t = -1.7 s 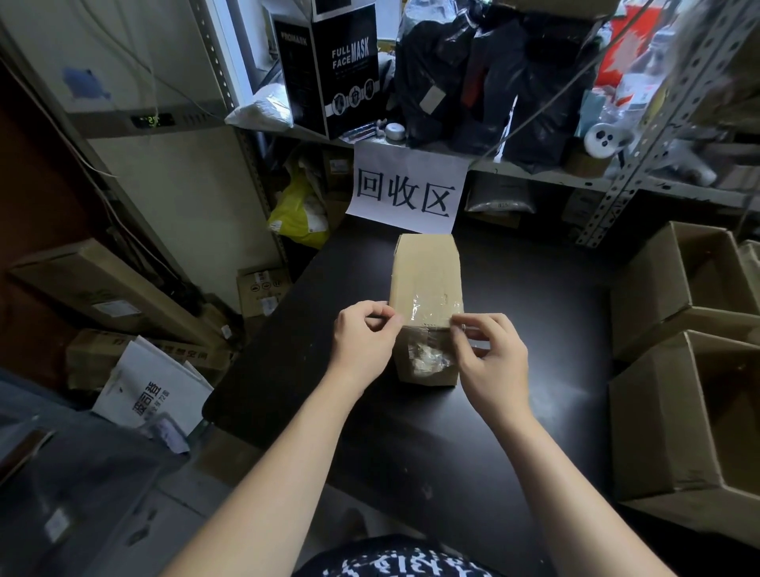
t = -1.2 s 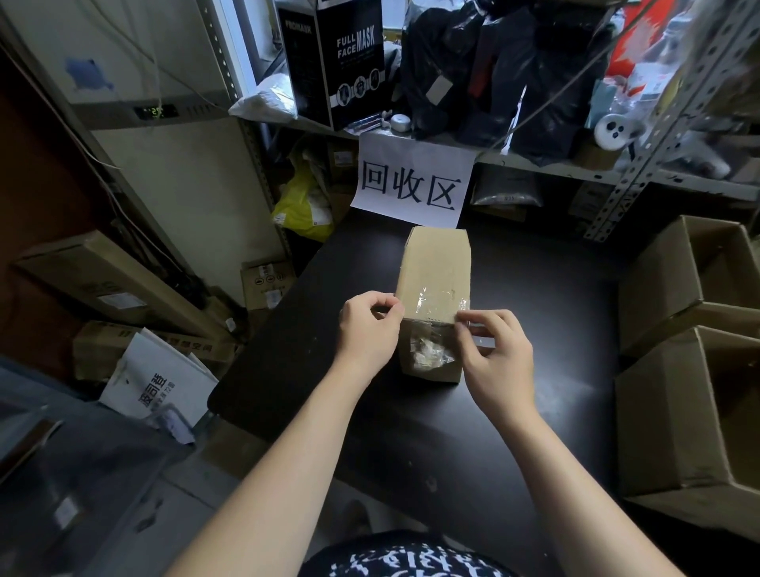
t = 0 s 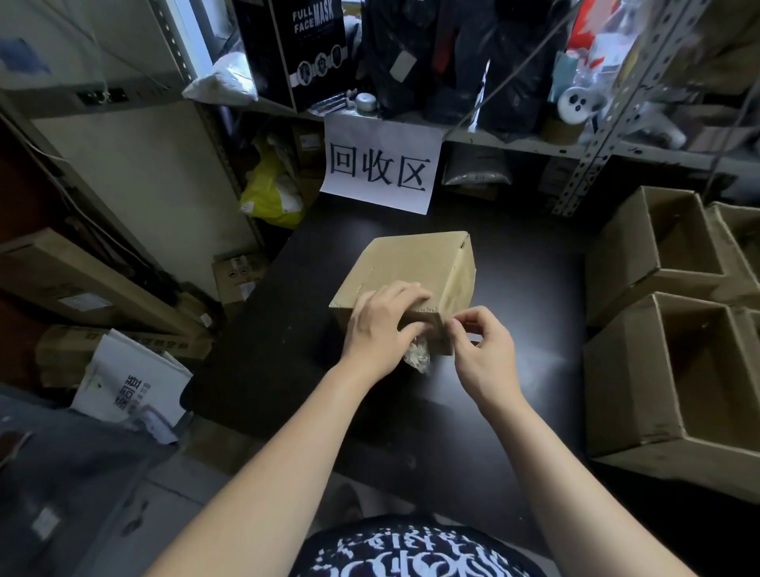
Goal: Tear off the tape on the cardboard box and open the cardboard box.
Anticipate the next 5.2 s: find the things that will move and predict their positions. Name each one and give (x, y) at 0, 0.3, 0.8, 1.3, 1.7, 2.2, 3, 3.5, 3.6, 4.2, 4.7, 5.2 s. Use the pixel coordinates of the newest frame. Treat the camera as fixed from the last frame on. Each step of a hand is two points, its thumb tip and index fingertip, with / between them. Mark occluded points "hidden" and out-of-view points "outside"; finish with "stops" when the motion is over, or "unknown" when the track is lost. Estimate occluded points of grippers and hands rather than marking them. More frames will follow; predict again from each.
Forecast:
small brown cardboard box: (406, 285) (412, 294) (417, 303) stops
crumpled clear tape: (418, 353) (429, 366) (436, 387) stops
left hand: (423, 325)/(428, 295) (437, 339)/(440, 309) (440, 364)/(445, 335) stops
right hand: (453, 321)/(450, 328) (467, 338)/(465, 346) (464, 349)/(458, 367) (468, 355)/(466, 348) (464, 359)/(462, 352) (462, 359)/(464, 350) (462, 365)/(466, 360) (466, 360)/(455, 370) (462, 357)/(455, 371) (474, 351)/(470, 357) (470, 345)/(464, 348) (469, 339)/(468, 355)

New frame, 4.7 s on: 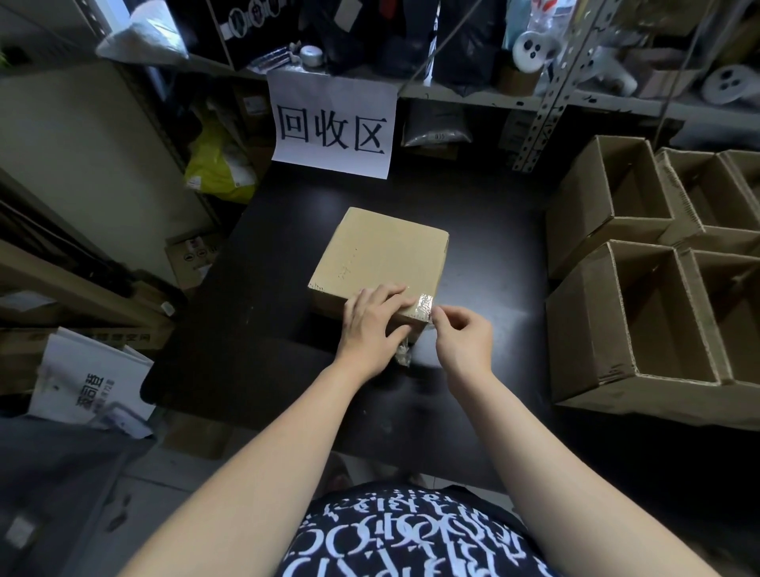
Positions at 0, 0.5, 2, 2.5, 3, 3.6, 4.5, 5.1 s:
small brown cardboard box: (379, 270) (380, 269) (374, 240) (365, 244) stops
crumpled clear tape: (406, 350) (407, 348) (427, 285) (409, 252) (405, 253) (413, 248) (422, 219) (427, 237)
left hand: (406, 326)/(412, 298) (407, 327)/(412, 299) (387, 273)/(390, 246) (394, 281)/(382, 257) (385, 287)/(388, 245) (381, 288)/(383, 240) (376, 264)/(368, 228) (416, 269)/(388, 237)
right hand: (436, 308)/(431, 311) (435, 302)/(435, 318) (445, 272)/(442, 281) (416, 260)/(421, 273) (437, 267)/(432, 275) (447, 237)/(444, 245) (441, 228)/(437, 236) (452, 245)/(454, 244)

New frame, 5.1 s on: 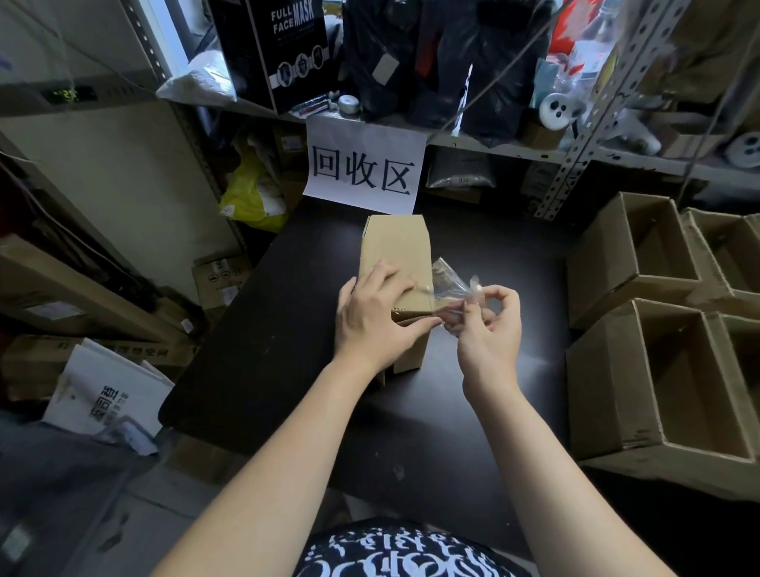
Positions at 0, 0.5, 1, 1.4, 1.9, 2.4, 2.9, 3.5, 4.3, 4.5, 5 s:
small brown cardboard box: (395, 289) (377, 294) (385, 292) (386, 294) (393, 302) (379, 291) (342, 287) (347, 299) (331, 301) (334, 300) (326, 295)
crumpled clear tape: (454, 289) (452, 308) (433, 302) (456, 317) (473, 412) (470, 392) stops
left hand: (440, 316)/(413, 282) (404, 311)/(382, 275) (419, 305)/(397, 273) (424, 326)/(398, 271) (380, 336)/(396, 291) (382, 346)/(372, 279) (328, 303)/(302, 257) (285, 298)/(279, 267) (353, 351)/(323, 309) (311, 349)/(299, 299) (288, 326)/(269, 280)
right hand: (476, 295)/(479, 295) (474, 301)/(461, 292) (436, 305)/(441, 283) (442, 321)/(482, 293) (457, 400)/(494, 367) (396, 355)/(419, 311) (375, 319)/(391, 298) (393, 325)/(397, 300) (358, 350)/(394, 311) (380, 333)/(416, 300) (373, 327)/(403, 293)

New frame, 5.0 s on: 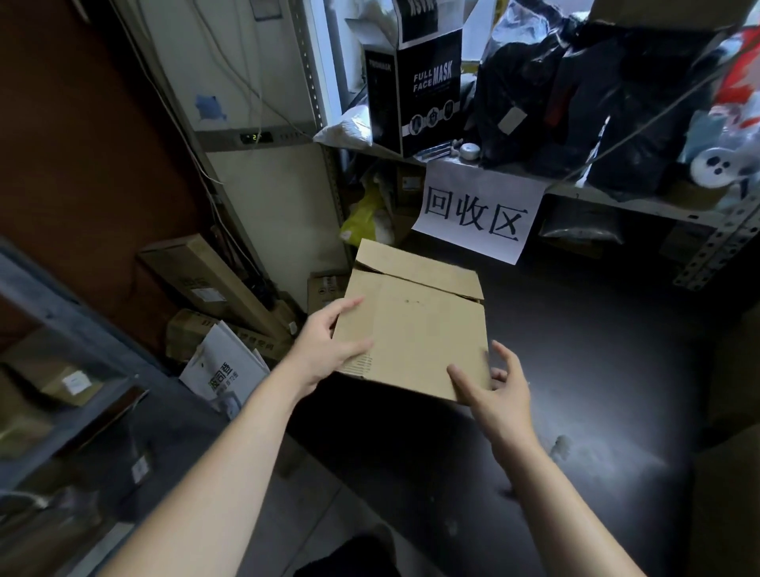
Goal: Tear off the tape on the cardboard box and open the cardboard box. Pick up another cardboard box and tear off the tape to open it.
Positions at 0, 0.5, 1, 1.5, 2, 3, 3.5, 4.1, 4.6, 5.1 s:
small brown cardboard box: (413, 324) (433, 303) (431, 304) (430, 293) (418, 277) stops
small brown cardboard box: (729, 506) (729, 506) (729, 506) (729, 506) (729, 506) (729, 506) outside outside (658, 447) (447, 367)
left hand: (373, 345)/(365, 299) (378, 310)/(376, 275) (382, 295)/(380, 273) (399, 294)/(398, 269) (490, 355)/(494, 307) (627, 506)/(650, 452) (750, 534)/outside outside (547, 416)/(555, 368) (358, 381)/(356, 344)
right hand: (452, 365)/(489, 338) (445, 339)/(477, 316) (438, 323)/(465, 318) (453, 333)/(473, 326) (541, 394)/(566, 374) outside outside outside (750, 570)/outside (455, 403)/(485, 389)

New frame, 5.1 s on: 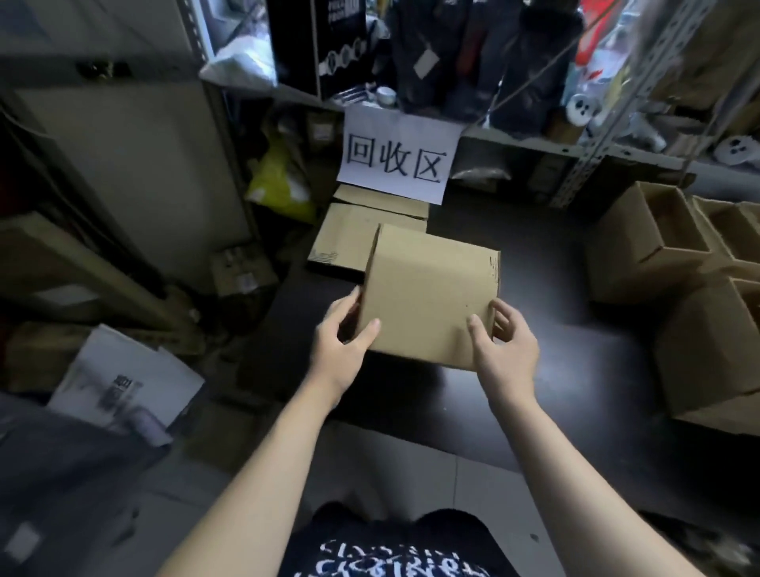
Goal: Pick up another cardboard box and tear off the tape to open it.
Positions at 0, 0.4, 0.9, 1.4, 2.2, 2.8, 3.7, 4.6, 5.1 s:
small brown cardboard box: (430, 297) (398, 294) (396, 301) (412, 301) (417, 296) (415, 295) (411, 294) stops
left hand: (376, 323)/(362, 290) (348, 296)/(355, 272) (425, 313)/(405, 293) (416, 323)/(404, 302) (416, 327)/(410, 319) (407, 320)/(415, 294) (433, 320)/(439, 315) (442, 324)/(427, 307) (401, 324)/(391, 298)
right hand: (473, 315)/(490, 299) (429, 309)/(448, 302) (426, 305)/(434, 278) (448, 327)/(455, 296) (466, 312)/(464, 316) (460, 310)/(458, 316) (452, 312)/(453, 309) (442, 316)/(437, 293) (439, 322)/(426, 295)

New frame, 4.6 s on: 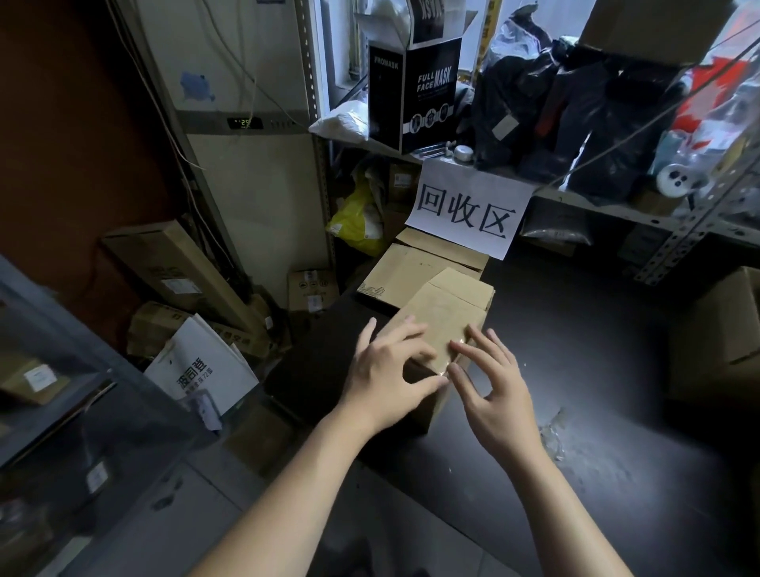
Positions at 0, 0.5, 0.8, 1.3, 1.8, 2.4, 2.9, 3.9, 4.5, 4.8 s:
left hand: (445, 375)/(435, 355) (403, 365)/(400, 337) (394, 344)/(390, 335) (377, 329)/(383, 330) (388, 335)/(399, 328) (385, 329)/(395, 323) (379, 325)/(393, 321) (382, 333)/(386, 337) (383, 333)/(389, 341) (386, 329)/(399, 317)
right hand: (449, 367)/(448, 344) (450, 374)/(439, 343) (433, 361)/(439, 344) (433, 346)/(434, 337) (435, 350)/(437, 338) (441, 349)/(439, 337) stops

